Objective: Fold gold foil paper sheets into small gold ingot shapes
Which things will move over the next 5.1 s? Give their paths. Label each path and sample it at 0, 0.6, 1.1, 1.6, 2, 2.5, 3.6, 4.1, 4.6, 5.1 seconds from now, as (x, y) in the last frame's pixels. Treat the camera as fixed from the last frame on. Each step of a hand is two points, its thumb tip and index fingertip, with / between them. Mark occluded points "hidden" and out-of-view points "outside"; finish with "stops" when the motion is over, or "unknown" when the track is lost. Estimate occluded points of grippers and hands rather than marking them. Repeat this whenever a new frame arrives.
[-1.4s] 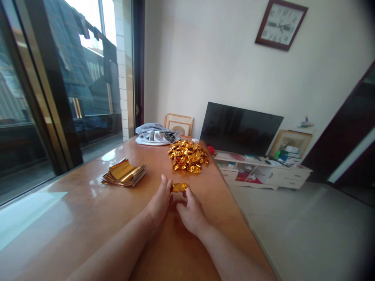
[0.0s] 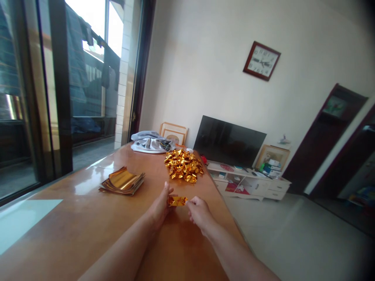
folded gold foil ingot: (178, 201) (185, 193) (200, 177) (201, 176) hidden hidden hidden hidden hidden hidden
left hand: (167, 183)/(175, 189) (166, 182)/(172, 188) (160, 180)/(164, 187) (159, 180)/(163, 187) (158, 179)/(162, 186) (157, 180)/(158, 186) (134, 189)/(131, 185) (131, 189)/(132, 189) unknown
right hand: (187, 202)/(189, 206) (194, 196)/(195, 199) (205, 180)/(205, 183) (205, 177)/(205, 180) (201, 178)/(201, 182) unknown

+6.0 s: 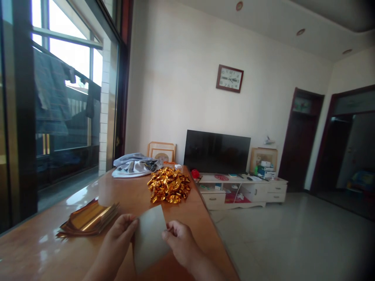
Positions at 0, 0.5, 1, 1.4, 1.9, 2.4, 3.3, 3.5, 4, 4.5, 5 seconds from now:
gold foil sheet with white back: (150, 237) (154, 243) (159, 249) (160, 246) (162, 243) (162, 243) (161, 241) stops
left hand: (140, 220)/(138, 225) (142, 223)/(138, 219) (144, 230)/(144, 226) (158, 262)/(156, 252) (155, 275)/(155, 262) (156, 269)/(155, 272) (149, 267)/(146, 272) (149, 259)/(147, 265) (151, 256)/(144, 265) stops
right hand: (163, 234)/(161, 232) (166, 236)/(167, 228) (169, 238)/(169, 228) (171, 237)/(170, 227) (172, 238)/(173, 225) (175, 242)/(174, 245) (172, 258)/(175, 265) (172, 250)/(174, 258) (175, 249)/(180, 257) (174, 250)/(179, 254) (174, 251)/(179, 254)

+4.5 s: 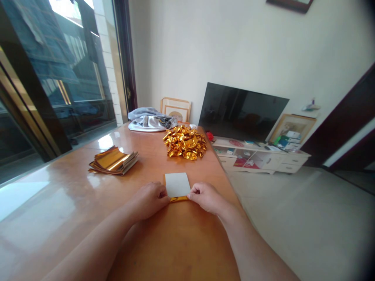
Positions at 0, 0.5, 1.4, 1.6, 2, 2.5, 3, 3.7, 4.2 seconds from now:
left hand: (168, 198)/(163, 202) (168, 199)/(163, 202) (171, 197)/(163, 203) (170, 198)/(163, 203) (169, 200)/(163, 202) (168, 198)/(162, 202) (168, 199)/(163, 201) (168, 199)/(183, 200) (172, 200)/(184, 203)
right hand: (189, 196)/(193, 199) (189, 197)/(193, 199) (189, 197)/(193, 200) (189, 197)/(193, 200) (189, 196)/(194, 200) (190, 196)/(193, 199) (189, 196)/(193, 199) (189, 196)/(196, 196) (196, 192)/(199, 194)

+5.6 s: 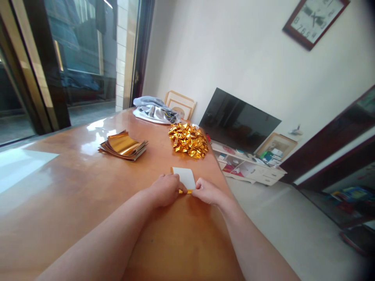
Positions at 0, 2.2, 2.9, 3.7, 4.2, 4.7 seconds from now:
gold foil sheet with white back: (184, 180) (180, 179) (182, 179) (186, 175) (192, 177) (189, 183)
left hand: (179, 192)/(187, 195) (175, 191)/(177, 192) (172, 185)/(175, 186) (183, 177)/(180, 177) (182, 186)/(183, 187) (175, 193)/(177, 196)
right hand: (193, 194)/(197, 193) (177, 200)/(192, 194) (193, 193)/(192, 191) (192, 179)/(193, 178) (193, 187)/(193, 189) (197, 201)/(194, 202)

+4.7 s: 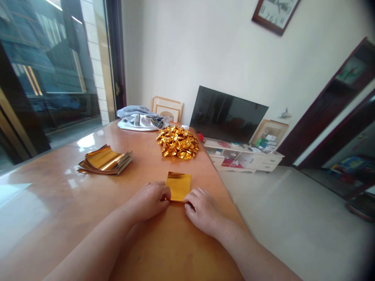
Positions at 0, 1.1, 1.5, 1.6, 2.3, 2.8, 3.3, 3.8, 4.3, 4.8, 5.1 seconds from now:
gold foil sheet with white back: (179, 187) (180, 186) (181, 177) (181, 171) (190, 174) (190, 192) (188, 195) (180, 191) stops
left hand: (165, 201)/(168, 204) (164, 195)/(167, 198) (169, 182)/(167, 184) (171, 181)/(169, 182) (176, 189)/(174, 182) (167, 202)/(170, 202) (166, 208)/(168, 208) (170, 199)/(161, 204) stops
right hand: (190, 205)/(187, 206) (190, 205)/(187, 199) (195, 193)/(194, 195) (189, 196)/(187, 192) (190, 185)/(188, 188) (196, 203)/(192, 196) (197, 209)/(193, 205) (193, 198)/(198, 204) stops

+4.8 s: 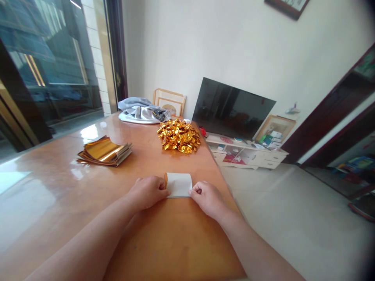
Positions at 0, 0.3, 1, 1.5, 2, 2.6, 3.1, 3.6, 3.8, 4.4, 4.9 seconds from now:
left hand: (168, 192)/(160, 195) (168, 192)/(160, 194) (166, 192)/(174, 191) (175, 196)/(183, 200) (174, 196)/(184, 200) (174, 195)/(185, 199) (173, 196)/(185, 200) (168, 193)/(177, 194) (166, 192)/(175, 193) (164, 193)/(173, 192) (163, 192)/(172, 193)
right hand: (192, 192)/(196, 197) (192, 192)/(196, 196) (191, 192)/(195, 196) (192, 192)/(195, 196) (198, 192)/(195, 194) (199, 204)/(191, 199) (190, 194)/(187, 194) (186, 196)/(185, 195) (185, 196)/(185, 195) (178, 198)/(178, 197) (172, 197)/(173, 192)

